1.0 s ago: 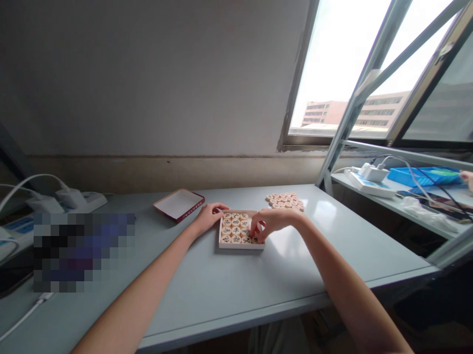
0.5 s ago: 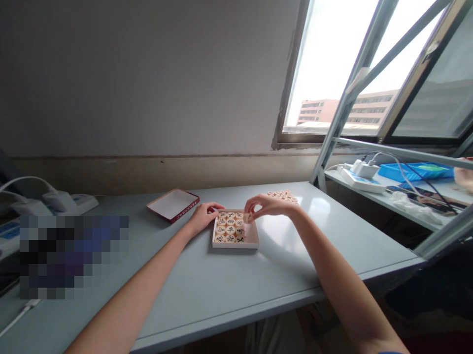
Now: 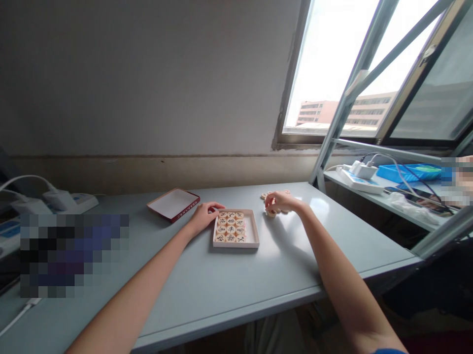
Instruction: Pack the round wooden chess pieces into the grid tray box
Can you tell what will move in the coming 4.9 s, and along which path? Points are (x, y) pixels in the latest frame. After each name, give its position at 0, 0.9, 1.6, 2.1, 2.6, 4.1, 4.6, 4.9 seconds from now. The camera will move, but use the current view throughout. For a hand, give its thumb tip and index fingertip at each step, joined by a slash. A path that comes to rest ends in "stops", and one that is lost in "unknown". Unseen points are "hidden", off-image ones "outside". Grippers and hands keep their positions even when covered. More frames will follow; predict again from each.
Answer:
round wooden chess piece: (239, 215) (239, 215) (258, 198) hidden hidden hidden hidden hidden
round wooden chess piece: (239, 222) (239, 222) (239, 222) (239, 222) (249, 205) hidden hidden hidden
round wooden chess piece: (239, 230) (239, 230) (239, 230) (239, 230) (239, 230) (266, 204) hidden hidden
right hand: (267, 211)/(268, 209) (244, 221)/(237, 216) (260, 198)/(257, 195) (246, 217)/(240, 214) (250, 208)/(248, 205) (264, 209)/(260, 202) (247, 224)/(240, 220) (244, 243)/(237, 238)

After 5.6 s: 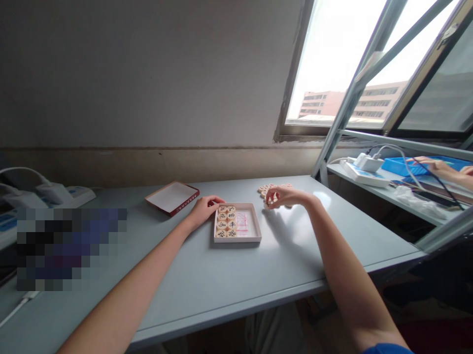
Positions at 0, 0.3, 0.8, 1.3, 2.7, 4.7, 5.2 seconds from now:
round wooden chess piece: (263, 208) (270, 201) hidden hidden hidden hidden hidden

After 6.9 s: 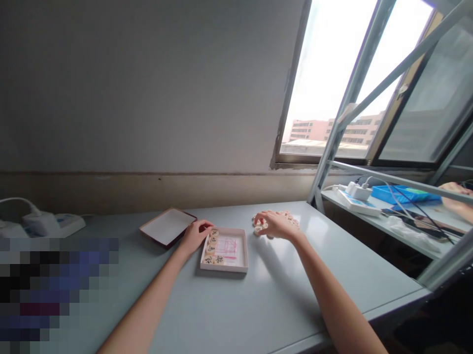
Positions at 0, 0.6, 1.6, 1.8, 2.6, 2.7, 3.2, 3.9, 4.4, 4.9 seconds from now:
white square tray box: (225, 251) (225, 251) (225, 251) (225, 251) (224, 271) stops
round wooden chess piece: (219, 261) (217, 261) (261, 231) (259, 230) hidden hidden hidden hidden hidden hidden
round wooden chess piece: (214, 234) (214, 234) (214, 234) (214, 234) (219, 249) (225, 243) (250, 220) hidden hidden hidden
round wooden chess piece: (212, 242) (212, 242) (212, 242) (212, 242) (212, 242) (212, 242) (212, 242) (212, 242) (223, 240) (249, 226)
left hand: (212, 228)/(214, 230) (211, 228)/(214, 229) (211, 229)/(214, 230) (211, 228)/(214, 230) (216, 238)/(219, 239) (216, 239)/(219, 240) stops
right hand: (259, 233)/(257, 227) (230, 264)/(222, 260) (264, 239)/(258, 233) (262, 238)/(258, 236) (223, 253)/(221, 246) (226, 249)/(224, 242) (249, 220)/(249, 216) (229, 251)/(219, 245) (227, 244)/(227, 236) (250, 226)/(248, 226)

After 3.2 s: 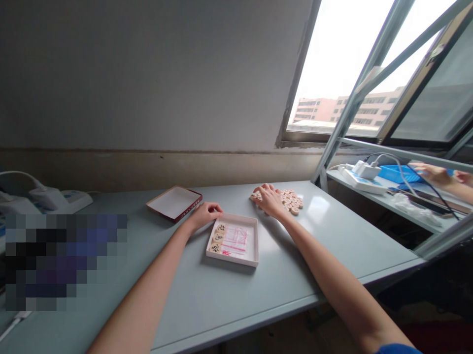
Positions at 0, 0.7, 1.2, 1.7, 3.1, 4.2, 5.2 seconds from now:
round wooden chess piece: (221, 229) (221, 229) (233, 211) (257, 201) hidden hidden hidden
round wooden chess piece: (215, 247) (215, 247) (215, 247) (215, 247) (215, 247) (263, 206) hidden
right hand: (254, 197)/(254, 193) (236, 224)/(226, 219) (234, 218)/(233, 211) (255, 202)/(253, 202) (253, 214)/(246, 211) (261, 214)/(261, 211) (244, 238)/(231, 230)

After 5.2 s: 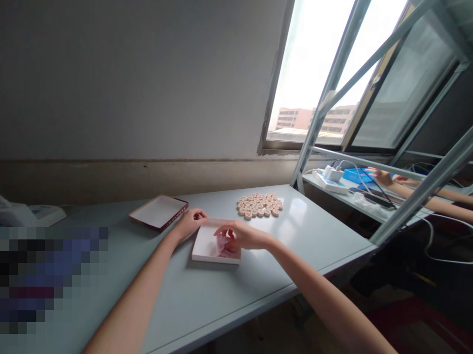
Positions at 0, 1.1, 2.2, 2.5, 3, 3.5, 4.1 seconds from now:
folded red-printed chessboard sheet: (227, 245) (270, 255) (270, 255) (270, 255) (270, 255) (270, 253) (218, 229)
left hand: (206, 219)/(206, 221) (196, 209)/(199, 210) (197, 210)/(200, 212) (197, 210)/(200, 213) (197, 210)/(200, 212) (202, 206)/(206, 209) (212, 220)/(210, 221)
right hand: (228, 241)/(216, 234) (267, 212)/(273, 213) (275, 211)/(272, 211) (278, 214)/(280, 214) (281, 216)/(280, 217) (273, 248)/(268, 240) (225, 224)/(220, 219)

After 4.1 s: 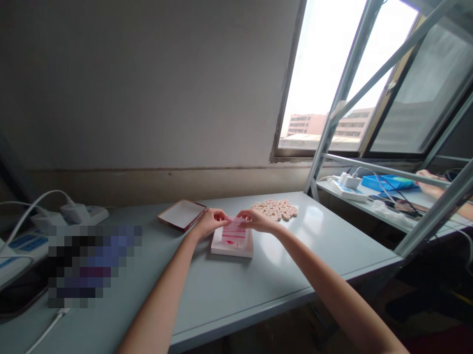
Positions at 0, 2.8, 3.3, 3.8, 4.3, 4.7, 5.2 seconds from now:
folded red-printed chessboard sheet: (235, 232) (232, 241) stops
round wooden chess piece: hidden (260, 214) (223, 222) (223, 225) stops
round wooden chess piece: hidden hidden hidden hidden (246, 217) (234, 226) (231, 228)
right hand: (241, 227)/(236, 223) (252, 217)/(255, 216) (224, 225)/(224, 217) (262, 228)/(259, 223) (245, 219)/(244, 216) (236, 228)/(232, 221) (244, 220)/(243, 221)

